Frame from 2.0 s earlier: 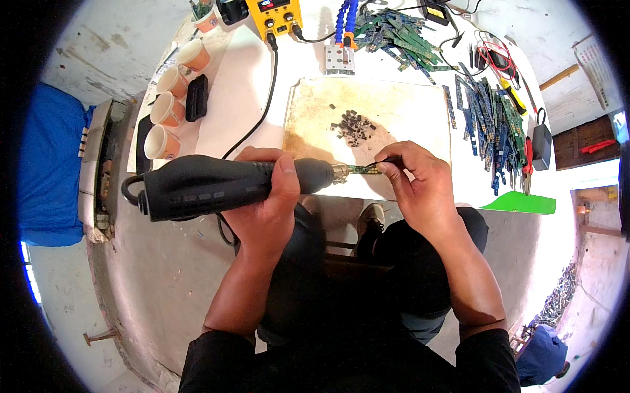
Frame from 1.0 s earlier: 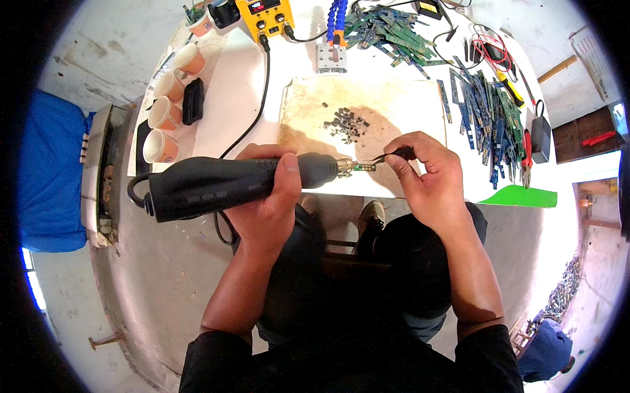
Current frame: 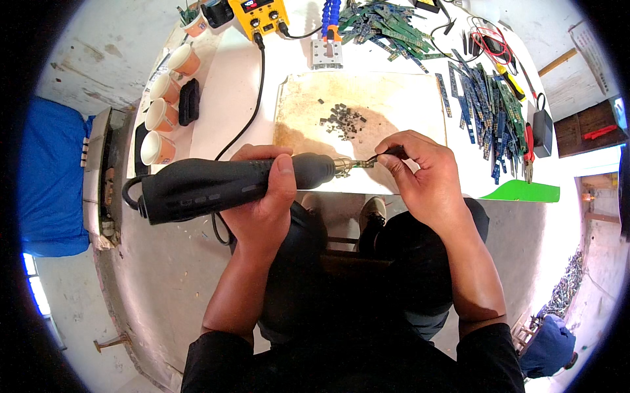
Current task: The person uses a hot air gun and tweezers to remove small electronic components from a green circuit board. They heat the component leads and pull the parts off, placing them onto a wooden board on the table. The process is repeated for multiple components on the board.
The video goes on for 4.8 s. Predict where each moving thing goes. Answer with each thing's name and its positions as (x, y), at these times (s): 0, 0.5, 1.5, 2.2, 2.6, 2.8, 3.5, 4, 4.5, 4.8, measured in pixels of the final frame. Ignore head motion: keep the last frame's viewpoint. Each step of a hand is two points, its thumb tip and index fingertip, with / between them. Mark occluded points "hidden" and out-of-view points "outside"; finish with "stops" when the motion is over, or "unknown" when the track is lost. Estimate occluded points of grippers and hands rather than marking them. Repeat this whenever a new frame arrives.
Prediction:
black tweezers: (388, 151) (386, 151) (387, 149) (384, 150) (395, 147) (391, 148) (378, 152) stops
left hand: (285, 158)/(282, 154) (282, 157)/(278, 155) (275, 157)/(276, 152) (278, 158)/(274, 156) (276, 158)/(274, 155) (275, 158)/(271, 156) (272, 159)/(270, 155) (269, 157)/(267, 155) (263, 161)/(263, 155) (267, 158)/(265, 154)
right hand: (386, 160)/(384, 150) (385, 159)/(384, 149) (386, 157)/(385, 148) (384, 158)/(382, 148) (396, 150)/(397, 144) (391, 153)/(392, 145) (380, 160)/(379, 150) (375, 160)/(374, 149) stops

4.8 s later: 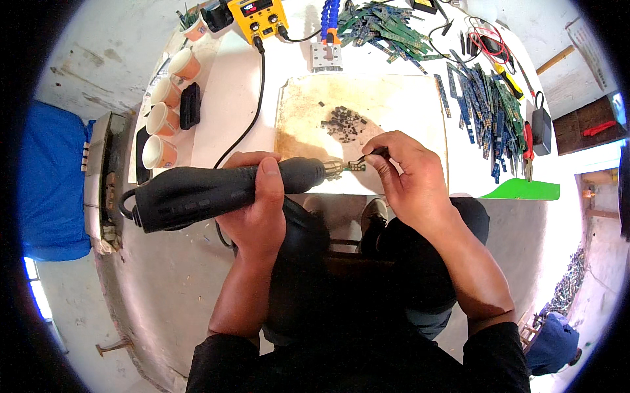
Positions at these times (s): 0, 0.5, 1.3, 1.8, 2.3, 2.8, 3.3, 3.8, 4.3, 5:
black hot air gun: (223, 190) (228, 189) (234, 189) (237, 188) (237, 188) (241, 187) (240, 186) (243, 190) (238, 187) (238, 187)
black tweezers: (374, 152) (381, 125) (390, 156) (389, 157) (393, 156) (391, 155) stops
left hand: (269, 161)/(268, 157) (271, 160)/(269, 159) (284, 165)/(282, 160) (280, 164)/(278, 159) (286, 167)/(281, 161) (288, 165)/(283, 160) (290, 165)/(283, 159) (288, 168)/(283, 159) (278, 163)/(275, 157) (277, 162)/(276, 158)
right hand: (375, 159)/(372, 150) (377, 132)/(377, 124) (390, 163)/(388, 156) stops

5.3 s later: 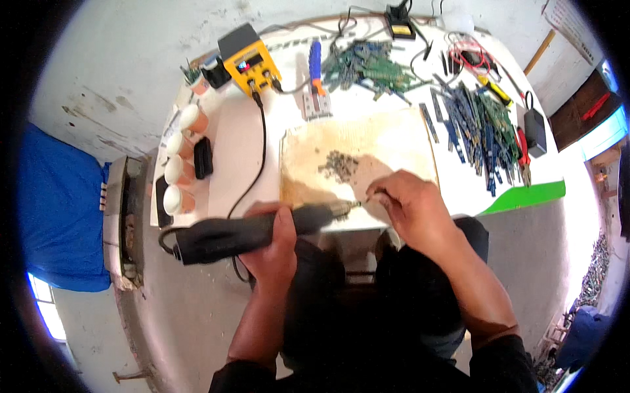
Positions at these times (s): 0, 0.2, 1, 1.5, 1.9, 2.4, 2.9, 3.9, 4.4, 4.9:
black hot air gun: (249, 231) (256, 236) (255, 238) (255, 238) (252, 237) (252, 236) (241, 238) (235, 236) (236, 236) (230, 240)
black tweezers: (376, 194) (377, 203) (378, 201) (382, 199) (383, 197) (383, 185) (373, 204) (348, 200) (358, 206) (426, 79)
green circuit board strip: (345, 205) (345, 205) (345, 205) (345, 205) (345, 205) (345, 205) (345, 205) (333, 213) (338, 213) hidden
left hand: (286, 214)/(286, 212) (289, 216)/(287, 213) (288, 217)/(288, 215) (281, 217)/(283, 212) (280, 216)/(281, 211) (280, 214)/(281, 211) (262, 214)/(266, 211) (252, 210)/(258, 204) (251, 209)/(254, 202) (247, 215)/(252, 209)
right hand: (382, 208)/(376, 198) (382, 206)/(377, 201) (384, 208)/(378, 200) (381, 207)/(378, 198) (384, 203)/(381, 193) (383, 196)/(380, 186) (369, 212)/(367, 204) (353, 208)/(346, 203) (363, 211)/(356, 207) (416, 84)/(418, 82)

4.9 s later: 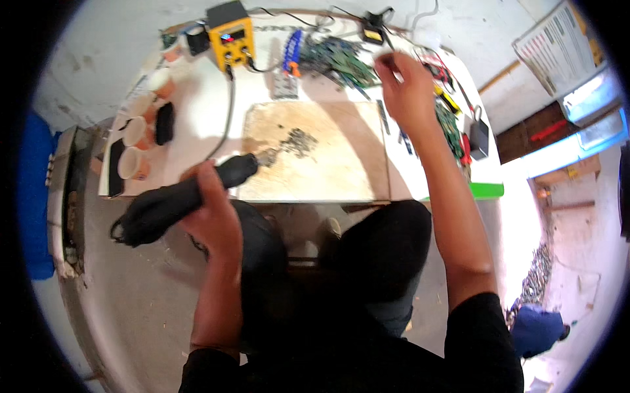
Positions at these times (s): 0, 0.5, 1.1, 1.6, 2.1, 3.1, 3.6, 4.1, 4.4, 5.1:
black hot air gun: (185, 196) (201, 199) (199, 199) (198, 197) (201, 198) (179, 206) (180, 204) (184, 206) (197, 205) (188, 204)
black tweezers: (392, 67) (471, 92) (454, 129) (447, 124) hidden hidden (346, 186) (364, 149) (346, 152) (330, 164)
left hand: (206, 167)/(210, 163) (218, 178)/(221, 172) (221, 177)/(220, 171) (218, 173)/(221, 168) (224, 174)/(222, 170) (197, 173)/(200, 170) (199, 170)/(200, 167) (209, 175)/(213, 175) (227, 178)/(227, 178) (217, 177)/(219, 177)
right hand: (383, 69)/(384, 68) (461, 92)/(458, 91) (447, 138)/(453, 140) (443, 129)/(447, 131) (446, 128)/(454, 127) (343, 188)/(343, 184) (344, 187)/(345, 183) (357, 155)/(351, 147) (341, 155)/(333, 149) (328, 171)/(326, 163)

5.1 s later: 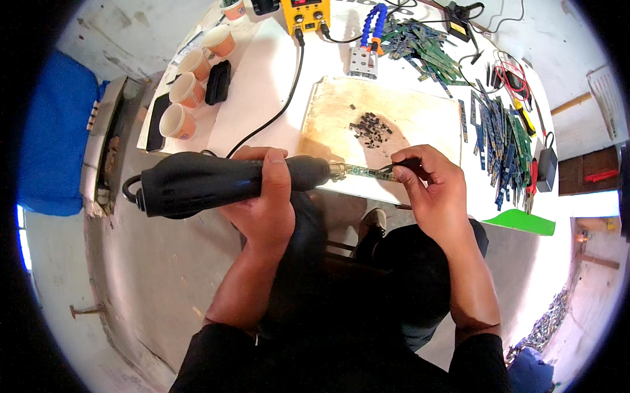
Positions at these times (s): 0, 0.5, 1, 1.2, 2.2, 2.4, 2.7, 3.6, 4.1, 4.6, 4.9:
black hot air gun: (229, 181) (248, 179) (249, 177) (248, 179) (249, 177) (248, 181) (246, 178) stops
black tweezers: (404, 164) (408, 166) (406, 164) (402, 162) (400, 162) (399, 165) (394, 164) stops
left hand: (271, 155)/(273, 155) (302, 157)/(298, 158) (304, 154)/(298, 153) (304, 155)/(299, 154) (294, 157)/(294, 157) (295, 159)/(295, 158) (299, 156)/(295, 156) (294, 153)/(290, 151) (294, 153)/(291, 152) stops

